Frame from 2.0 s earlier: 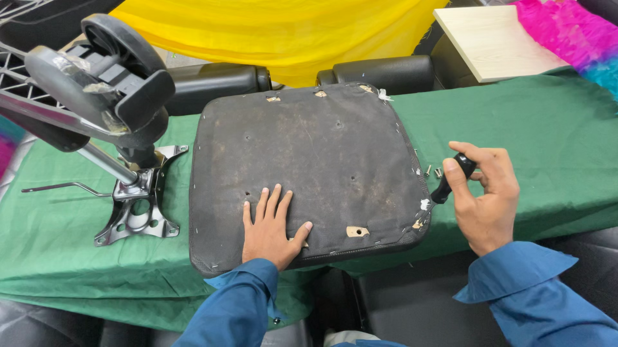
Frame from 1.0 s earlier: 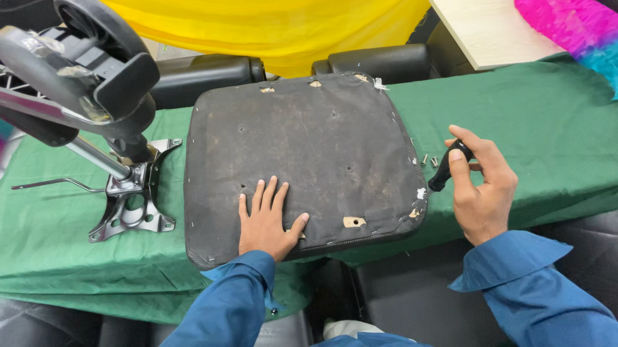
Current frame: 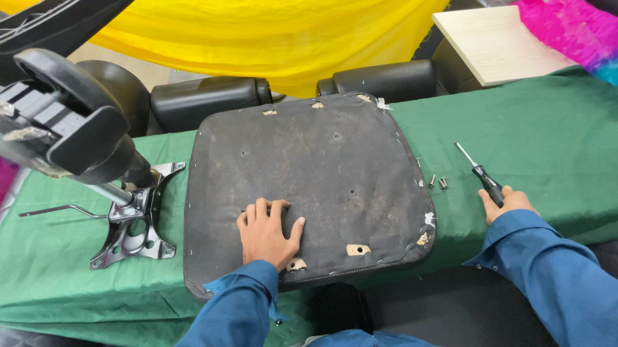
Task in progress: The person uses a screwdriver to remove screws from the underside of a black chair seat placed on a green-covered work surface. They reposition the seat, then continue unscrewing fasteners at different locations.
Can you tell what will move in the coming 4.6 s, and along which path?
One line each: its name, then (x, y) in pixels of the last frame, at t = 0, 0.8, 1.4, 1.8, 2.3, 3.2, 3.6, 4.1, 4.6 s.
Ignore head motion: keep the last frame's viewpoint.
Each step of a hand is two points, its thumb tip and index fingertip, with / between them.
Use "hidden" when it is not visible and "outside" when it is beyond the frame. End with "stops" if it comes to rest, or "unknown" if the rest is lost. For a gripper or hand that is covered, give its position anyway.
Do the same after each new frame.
small silver screw: hidden hidden hidden hidden hidden (348, 206) (350, 227) (357, 233) (356, 234)
left hand: (301, 221)/(286, 206) (299, 221)/(284, 206) (298, 221)/(283, 206) (298, 221)/(283, 206) (298, 220)/(283, 205) (307, 231)/(284, 198) (302, 230)/(285, 198) (288, 223)/(285, 199) (315, 227)/(305, 207)
right hand: (509, 190)/(504, 191) (437, 186)/(441, 176) (427, 184)/(424, 174) (427, 183)/(424, 175) (437, 170)/(439, 165) (354, 212)/(348, 204) (354, 224)/(348, 221) (361, 234)/(355, 230) (358, 234)/(353, 230)

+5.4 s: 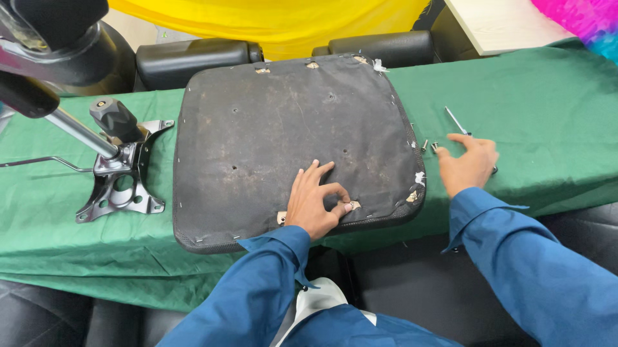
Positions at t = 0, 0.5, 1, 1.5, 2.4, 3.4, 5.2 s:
black-handled screwdriver: (468, 136) (469, 146) (419, 108) (382, 169) (360, 174) stops
right hand: (439, 154)/(451, 140) (468, 168)/(483, 168) (475, 94)/(472, 88) (405, 139)/(411, 107) (377, 154)/(371, 125) (370, 162)/(370, 134) (384, 163)/(374, 133)

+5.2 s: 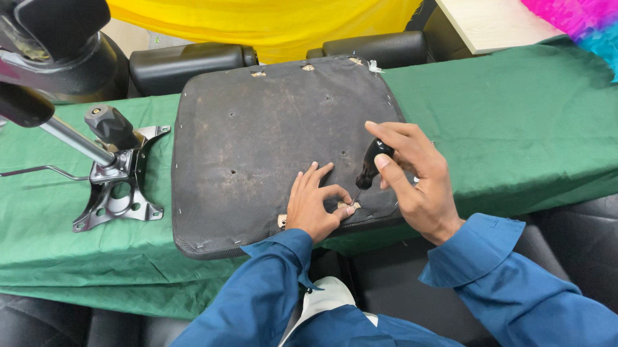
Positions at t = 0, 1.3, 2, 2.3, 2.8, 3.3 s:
right hand: (381, 162)/(371, 131) (368, 160)/(367, 138) (382, 162)/(373, 134) (366, 161)/(366, 134) stops

